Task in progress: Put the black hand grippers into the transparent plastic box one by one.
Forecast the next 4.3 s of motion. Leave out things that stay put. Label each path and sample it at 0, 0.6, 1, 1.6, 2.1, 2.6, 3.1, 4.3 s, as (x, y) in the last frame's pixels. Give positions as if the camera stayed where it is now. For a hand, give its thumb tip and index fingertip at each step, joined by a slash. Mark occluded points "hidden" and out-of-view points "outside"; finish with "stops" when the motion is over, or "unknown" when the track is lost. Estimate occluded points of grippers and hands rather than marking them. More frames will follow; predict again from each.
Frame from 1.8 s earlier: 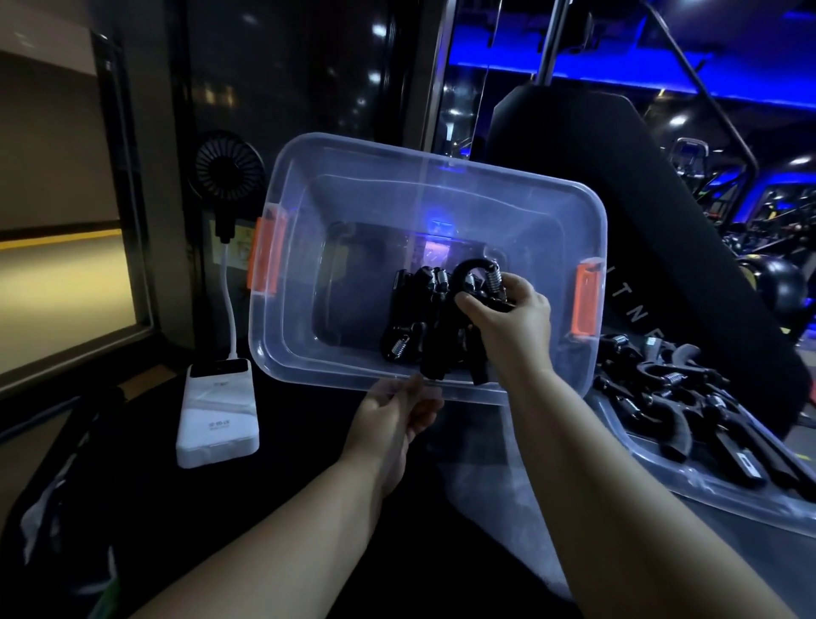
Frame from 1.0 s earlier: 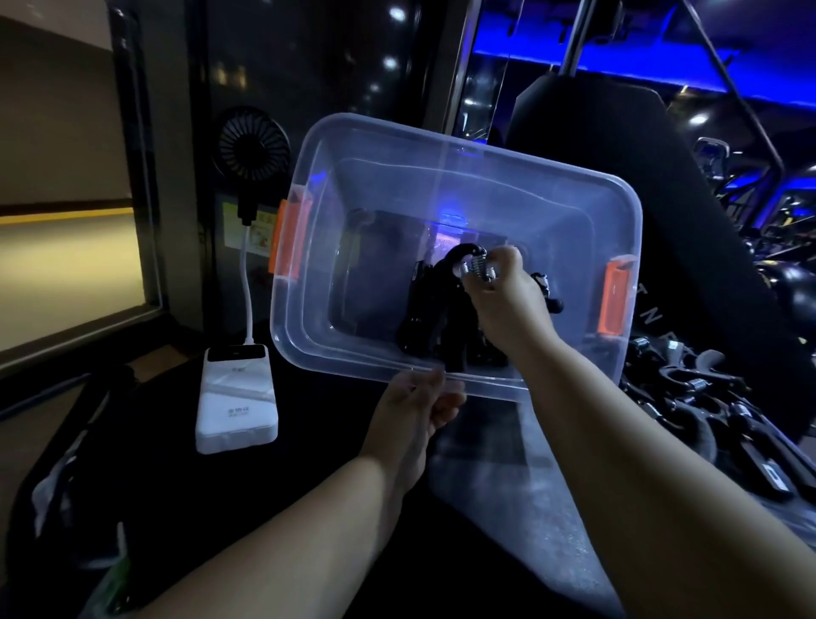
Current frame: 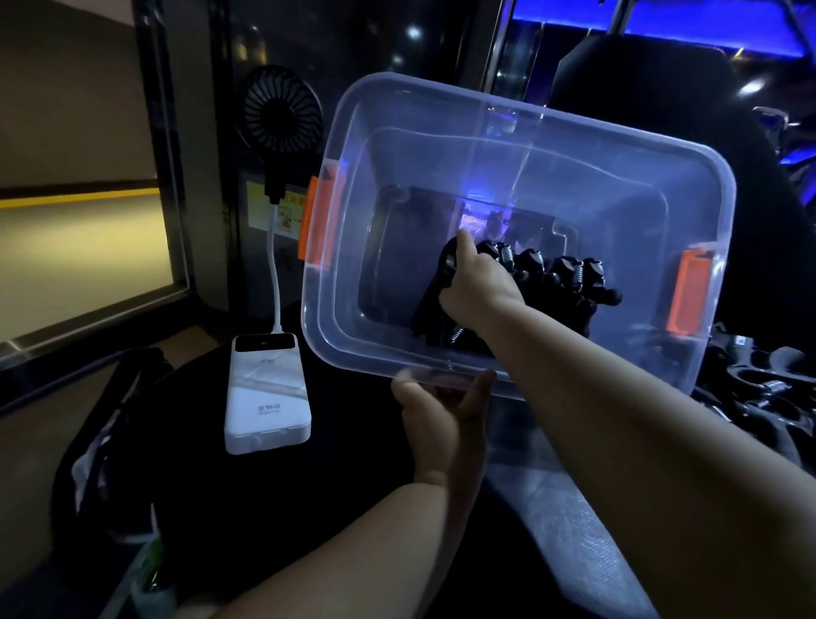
black hand gripper: (440, 286) (439, 287) (437, 286) (430, 287) (431, 284) (441, 280) (446, 279) (473, 292)
left hand: (489, 372)/(435, 366) (481, 372)/(437, 372) (480, 373)/(442, 373) (493, 368)/(448, 374) (486, 374)/(451, 371) (486, 372)/(452, 370) (488, 365)/(451, 366) (482, 358)/(483, 368)
right hand: (462, 288)/(464, 234) (448, 283)/(450, 248) (435, 298)/(449, 244) (432, 318)/(445, 256) (408, 304)/(399, 297) (423, 311)/(427, 301) (418, 315)/(423, 292) (699, 394)/(718, 377)

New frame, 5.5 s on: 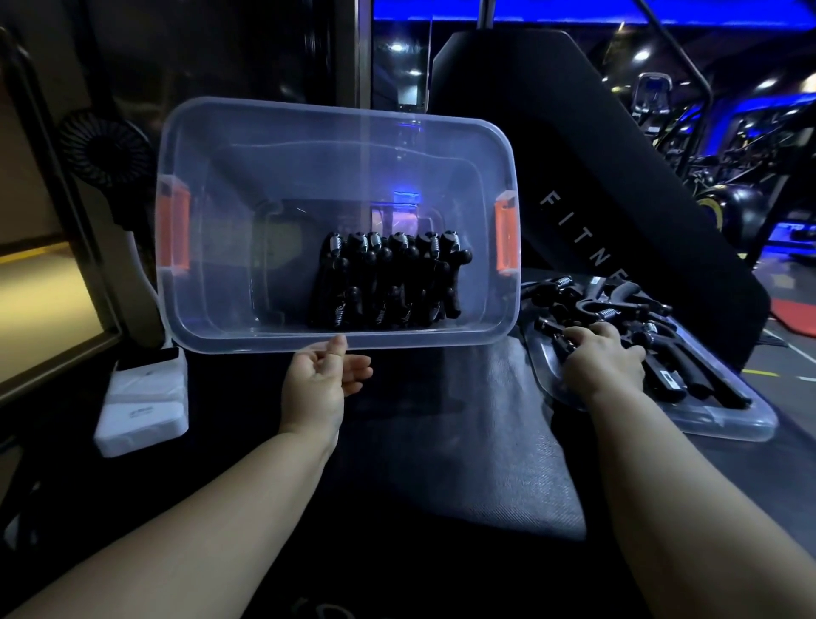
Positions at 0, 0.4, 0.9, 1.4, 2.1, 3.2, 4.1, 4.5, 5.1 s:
black hand gripper: (574, 347) (570, 352) (561, 353) (548, 354) (549, 343) (478, 396) (487, 393) (470, 380) (468, 377)
right hand: (580, 365)/(560, 332) (563, 354)/(544, 327) (525, 359)/(551, 332) (513, 353)/(565, 304) (520, 341)/(577, 315) (493, 394)/(479, 352) (486, 440)/(496, 429) (487, 406)/(495, 408) (472, 348)/(484, 359)

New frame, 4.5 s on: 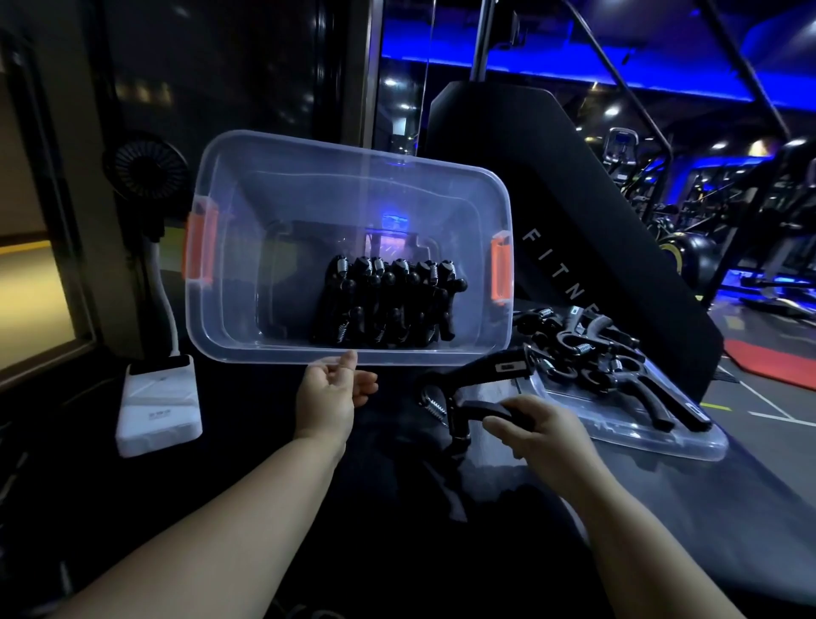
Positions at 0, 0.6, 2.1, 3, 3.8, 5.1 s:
transparent plastic box with orange latches: (353, 251) (352, 252) (353, 254) (353, 252) (359, 253) (395, 267)
black hand gripper: (469, 396) (471, 393) (323, 295) (319, 297) (313, 302) (346, 312)
left hand: (348, 348)/(351, 358) (346, 348)/(352, 356) (307, 349)/(328, 351) (308, 351)/(325, 350) (306, 349)/(336, 354) (403, 355)/(419, 362)
right hand: (484, 420)/(491, 422) (474, 367)/(484, 376) (310, 294)/(333, 269) (291, 329)/(293, 319) (296, 300)/(295, 274) (534, 300)/(537, 298)

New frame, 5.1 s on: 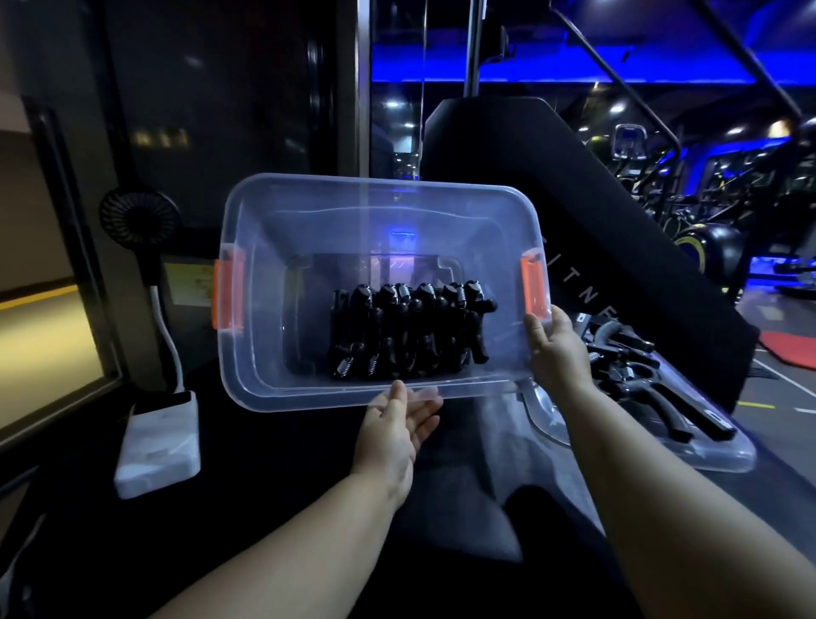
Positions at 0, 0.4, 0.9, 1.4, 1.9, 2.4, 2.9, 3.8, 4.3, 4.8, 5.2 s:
black hand gripper: (673, 405) (673, 405) (670, 406) (667, 407) (634, 400) (616, 388) (612, 368) (529, 410) (467, 416) (430, 375) (341, 312)
left hand: (396, 381)/(415, 385) (425, 380)/(432, 387) (430, 382)/(435, 388) (430, 384)/(435, 389) (429, 385)/(434, 391) (428, 386)/(435, 391) (428, 385)/(434, 389) (395, 387)/(366, 395) (327, 388)/(311, 394) (318, 392)/(312, 398) (307, 399)/(329, 405)
right hand: (530, 313)/(535, 310) (578, 343)/(574, 350) (629, 384)/(653, 377) (604, 395)/(648, 390) (585, 404)/(644, 392) (569, 399)/(624, 377) (587, 372)/(628, 332) (524, 393)/(546, 351) (460, 399)/(489, 343) (446, 358)/(452, 312) (343, 301)/(346, 275)

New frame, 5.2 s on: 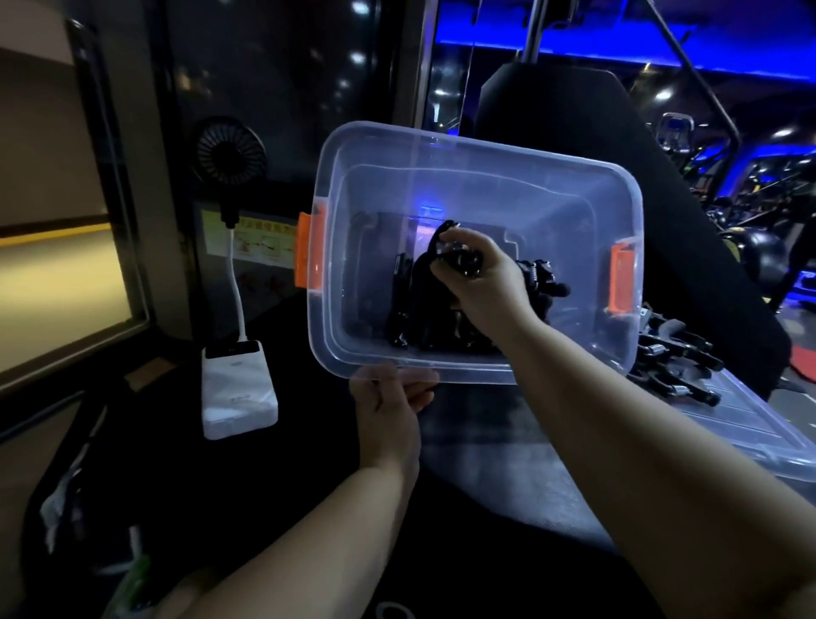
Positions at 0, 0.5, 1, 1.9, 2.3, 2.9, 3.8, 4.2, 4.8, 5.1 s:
black hand gripper: (449, 274) (397, 288) (385, 292) (387, 290) (387, 287) (387, 293) stops
left hand: (385, 361)/(401, 370) (382, 364)/(390, 371) (385, 359)/(391, 369) (386, 366)/(390, 374) (391, 363)/(392, 372) (388, 348)/(387, 359) (405, 360)/(387, 360) stops
right hand: (432, 264)/(438, 237) (386, 291)/(393, 257) (379, 301)/(391, 269) (364, 320)/(369, 298) (372, 323)/(373, 302) (363, 306)/(371, 282) (626, 322)/(624, 337) (629, 344)/(630, 343) (615, 360)/(629, 351) (629, 368)/(624, 359)

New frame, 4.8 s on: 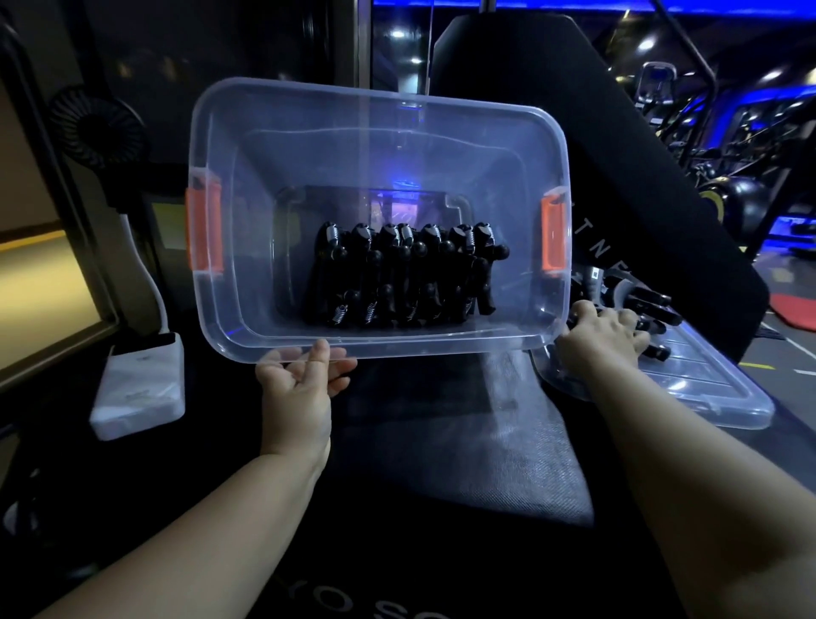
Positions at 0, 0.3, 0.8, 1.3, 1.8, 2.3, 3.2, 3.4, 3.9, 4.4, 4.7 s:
black hand gripper: (580, 316) (584, 318) (582, 314) (591, 313) (582, 335) (492, 367) (451, 354) (452, 353) (431, 374) (439, 335) (405, 283)
right hand: (561, 321)/(578, 311) (574, 328)/(570, 320) (566, 313)/(573, 295) (581, 301)/(590, 283) (579, 284)/(580, 265) (477, 307)/(467, 295) (448, 335)/(463, 338) (456, 309)/(468, 338) (434, 318)/(432, 353) (438, 290)/(426, 313) (382, 264)/(385, 260)

